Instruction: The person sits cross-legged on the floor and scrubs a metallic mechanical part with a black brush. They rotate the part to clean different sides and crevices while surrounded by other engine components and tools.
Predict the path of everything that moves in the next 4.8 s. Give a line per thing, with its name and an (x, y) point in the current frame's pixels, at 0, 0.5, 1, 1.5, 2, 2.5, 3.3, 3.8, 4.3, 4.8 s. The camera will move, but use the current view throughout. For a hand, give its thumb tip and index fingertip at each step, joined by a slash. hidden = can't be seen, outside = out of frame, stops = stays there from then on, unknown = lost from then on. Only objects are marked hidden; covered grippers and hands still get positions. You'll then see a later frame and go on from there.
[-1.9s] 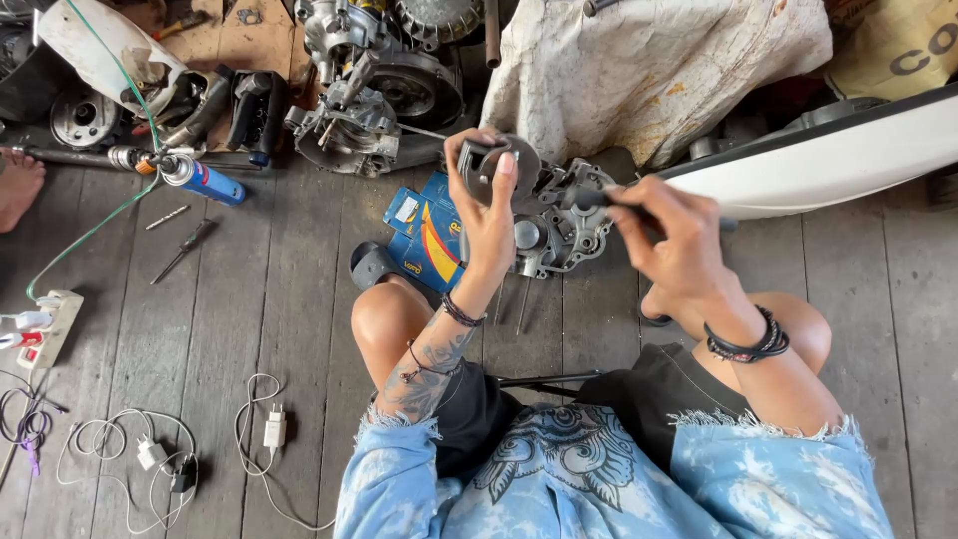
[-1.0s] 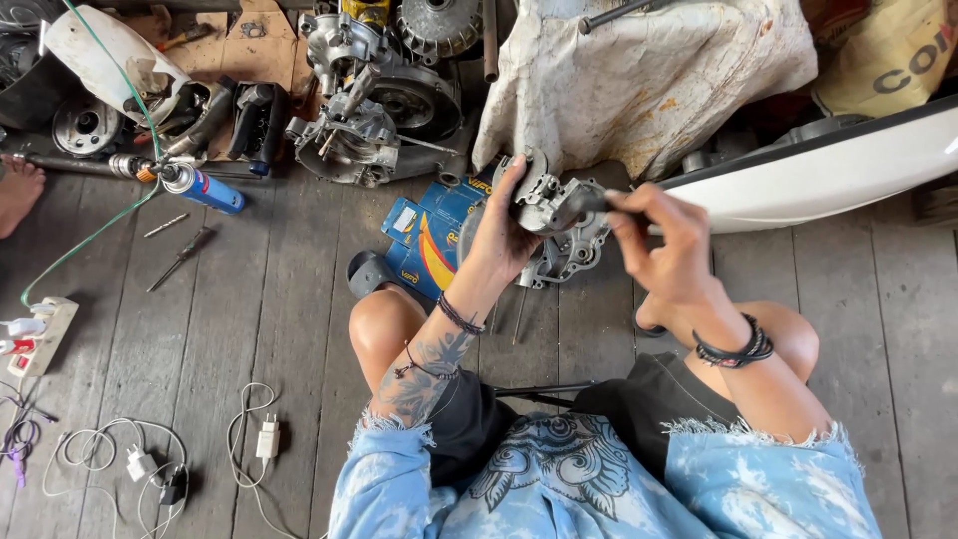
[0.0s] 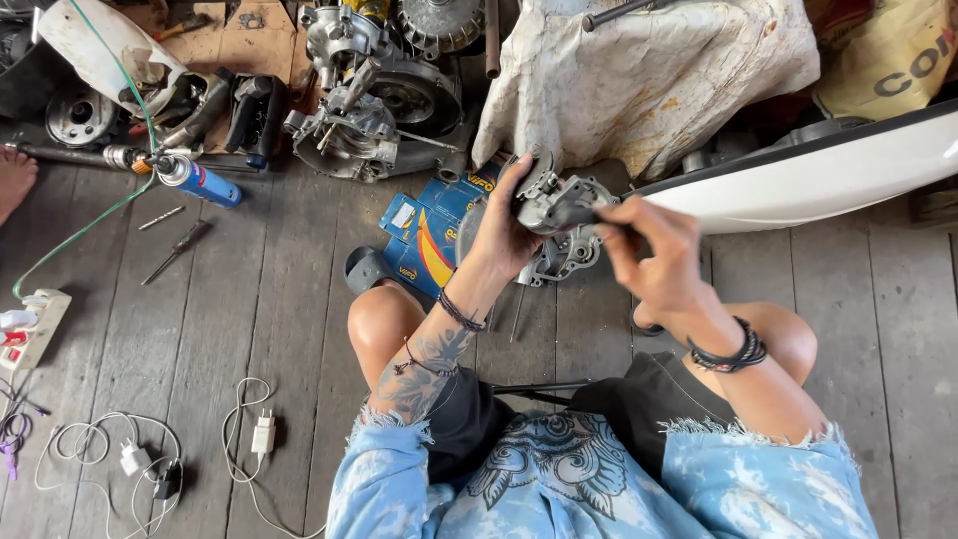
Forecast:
metal gear selector housing with round pulley: (551, 199) (551, 200) (550, 199) (549, 200) (546, 200) (559, 200) (552, 195) (525, 173) (499, 182) (514, 212)
black brush: (614, 226) (612, 224) (611, 226) (604, 229) (615, 223) (635, 200) (653, 187) (632, 211) (607, 238) (633, 210)
left hand: (529, 154)/(556, 176) (528, 153)/(558, 177) (529, 156)/(557, 179) (530, 158)/(555, 179) (525, 153)/(553, 178) (549, 167)/(560, 189) (539, 162)/(553, 181) (525, 141)/(484, 140) (503, 176)/(470, 154) (542, 207)/(499, 183)
right hand: (597, 217)/(599, 221) (593, 219)/(595, 220) (592, 220)/(592, 221) (587, 224)/(586, 227) (594, 214)/(597, 220) (608, 201)/(625, 217) (643, 185)/(642, 177) (607, 207)/(612, 208) (588, 226)/(584, 232) (592, 223)/(611, 202)

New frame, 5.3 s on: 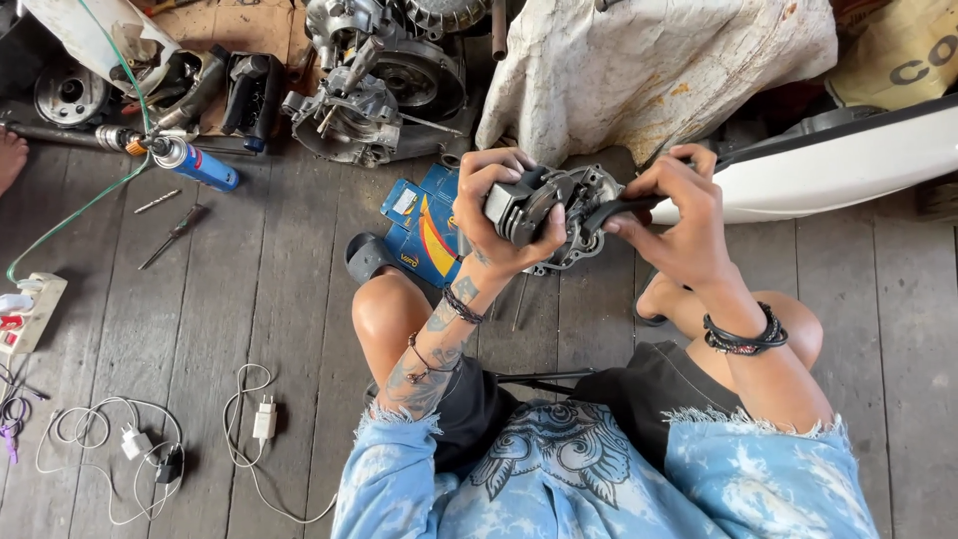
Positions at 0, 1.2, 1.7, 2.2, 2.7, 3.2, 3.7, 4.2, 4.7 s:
metal gear selector housing with round pulley: (531, 207) (586, 190) (580, 179) (553, 169) (570, 165) (564, 153) (558, 162) (556, 165) (558, 250)
black brush: (639, 204) (682, 178) (663, 179) (659, 182) (652, 180) (637, 187) (630, 198) (648, 177) (619, 273)
left hand: (559, 206)/(512, 183) (613, 226)/(613, 232) (603, 222)/(602, 217) (551, 157)/(505, 135) (544, 139)/(546, 149) (510, 138)/(552, 125) (550, 166)/(541, 128) (526, 151)/(540, 129) (529, 237)/(541, 219)
right hand: (598, 219)/(627, 198) (657, 160)/(668, 168) (633, 169)/(646, 175) (632, 194)/(649, 172) (626, 184)/(646, 161) (616, 182)/(625, 179) (601, 195)/(613, 189) (620, 180)/(631, 173) (596, 270)/(595, 266)

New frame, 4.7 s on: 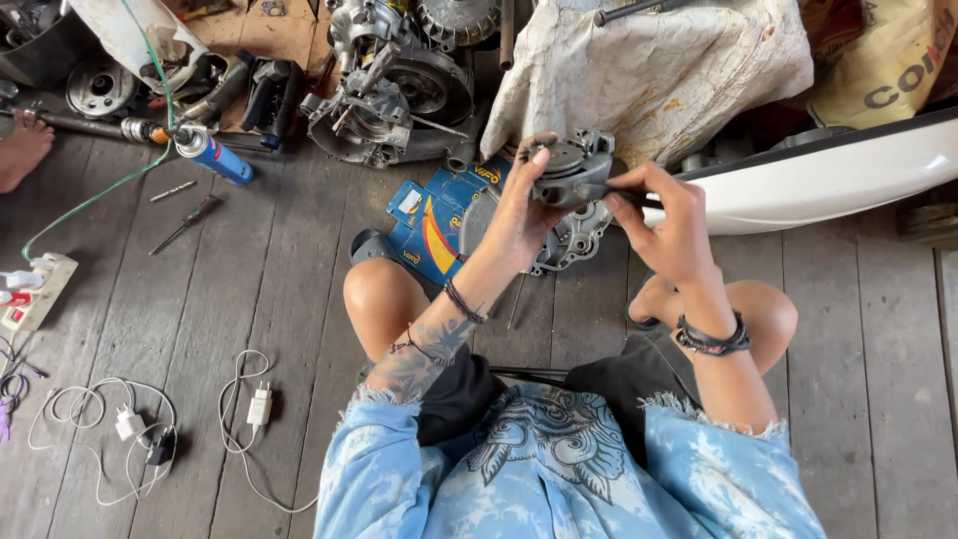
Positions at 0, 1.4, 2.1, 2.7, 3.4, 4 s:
metal gear selector housing with round pulley: (569, 171) (542, 443) (566, 534) (594, 514) (607, 504) (612, 524)
black brush: (630, 196) (621, 479) outside outside (701, 538) outside
left hand: (540, 154)/(553, 138) (532, 451)/(542, 400) outside/(558, 482) outside/(576, 475) (587, 527)/(591, 458) outside/(599, 465)
right hand: (607, 192)/(607, 188) (594, 462)/(599, 454) (625, 538)/(638, 526) outside (674, 537)/(693, 515) outside/(653, 523)

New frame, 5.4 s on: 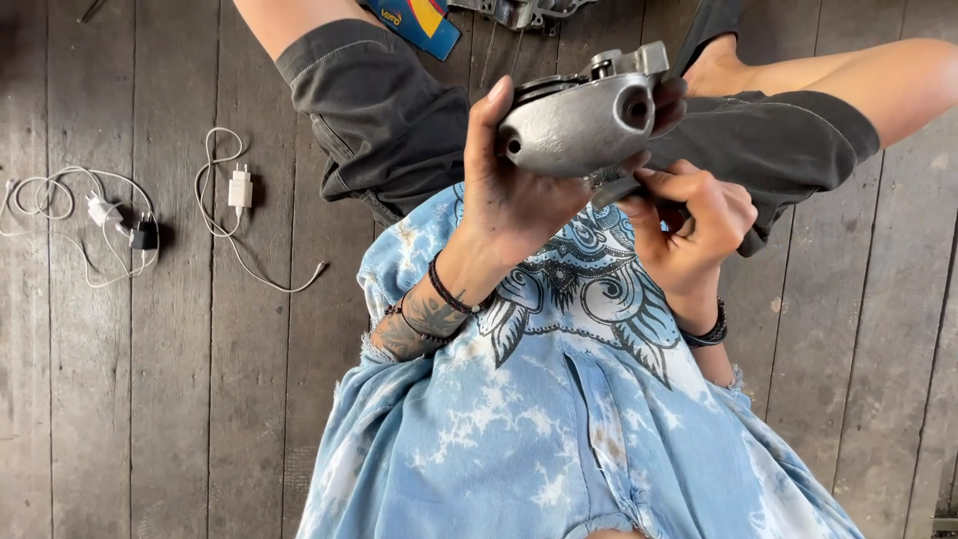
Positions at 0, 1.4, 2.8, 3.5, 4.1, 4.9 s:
metal gear selector housing with round pulley: (579, 120) outside outside outside (582, 12) outside
black brush: (659, 202) (699, 27) (692, 25) (671, 16) (673, 78) (652, 79)
left hand: (505, 83)/(576, 95) outside outside outside outside outside
right hand: (625, 200)/(649, 193) (679, 8)/(690, 48) outside/(677, 39) outside/(653, 30) (661, 54)/(667, 71) (618, 56)/(628, 72)

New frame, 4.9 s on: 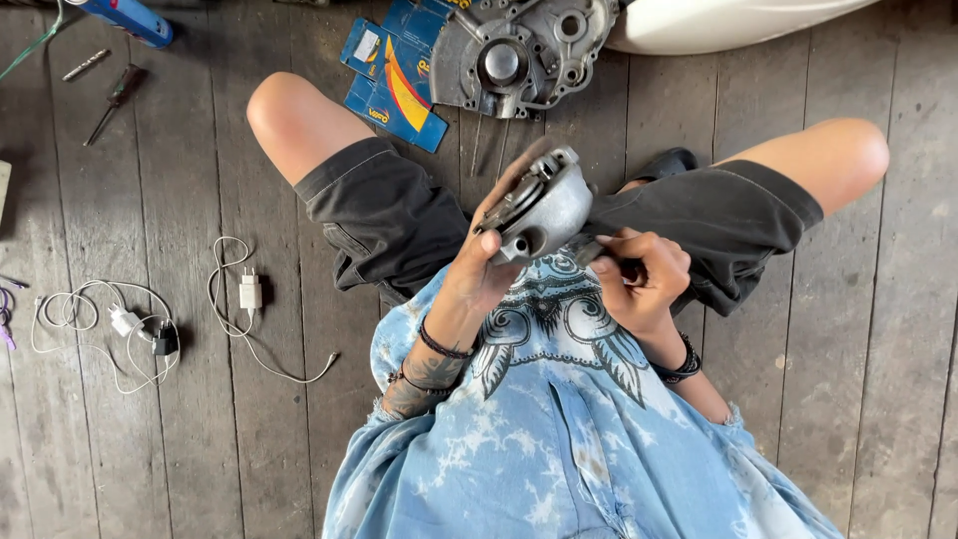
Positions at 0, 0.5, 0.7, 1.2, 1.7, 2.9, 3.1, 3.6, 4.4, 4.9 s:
metal gear selector housing with round pulley: (539, 208) (536, 207) (533, 197) (536, 200) (534, 188) (533, 190) (535, 196) (532, 184) (513, 179) (505, 178)
black brush: (623, 266) (631, 250) (588, 265) (619, 251) (620, 239) (588, 257) (617, 242) (592, 254) (575, 228) (540, 268)
left hand: (493, 249)/(548, 143) (493, 257)/(546, 144) (478, 220)/(524, 172) (478, 236)/(542, 146) (487, 207)/(518, 158) (492, 190)/(529, 149) (482, 192)/(536, 159) (495, 196)/(522, 149) (511, 208)/(473, 136) (507, 211)/(458, 135)
right hand: (588, 253)/(601, 250) (604, 235)/(613, 238) (555, 257)/(575, 260) (589, 239)/(600, 243) (586, 228)/(600, 229) (558, 252)/(574, 252) (593, 227)/(602, 228) (558, 242)/(577, 247) (581, 225)/(581, 254) (546, 255)/(549, 279)

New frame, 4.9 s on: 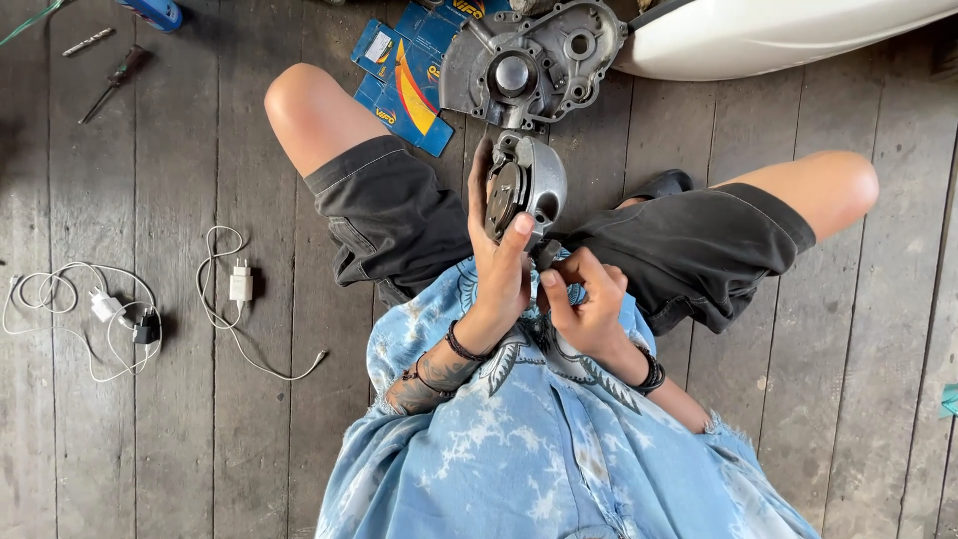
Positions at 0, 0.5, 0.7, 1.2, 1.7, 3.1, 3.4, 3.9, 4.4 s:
metal gear selector housing with round pulley: (524, 186) (532, 190) (525, 188) (533, 196) (536, 206) (540, 206) (536, 201) stops
black brush: (548, 277) (569, 254) (549, 264) (625, 207) (622, 222) (621, 215) (615, 217) (615, 216) (624, 211)
left hand: (526, 217)/(479, 142) (543, 213)/(499, 142) (527, 211)/(488, 146) (531, 209)/(517, 144) (523, 205)/(541, 155) (531, 202)/(535, 166) (549, 219)/(517, 165) (555, 214)/(516, 162) (557, 211)/(520, 161)
right hand: (555, 264)/(556, 288) (580, 241)/(575, 272) (551, 259)/(565, 285) (599, 213)/(608, 201) (582, 243)/(593, 226) (581, 238)/(590, 221) (576, 250)/(583, 230) (575, 254)/(585, 233) (588, 246)/(594, 225)

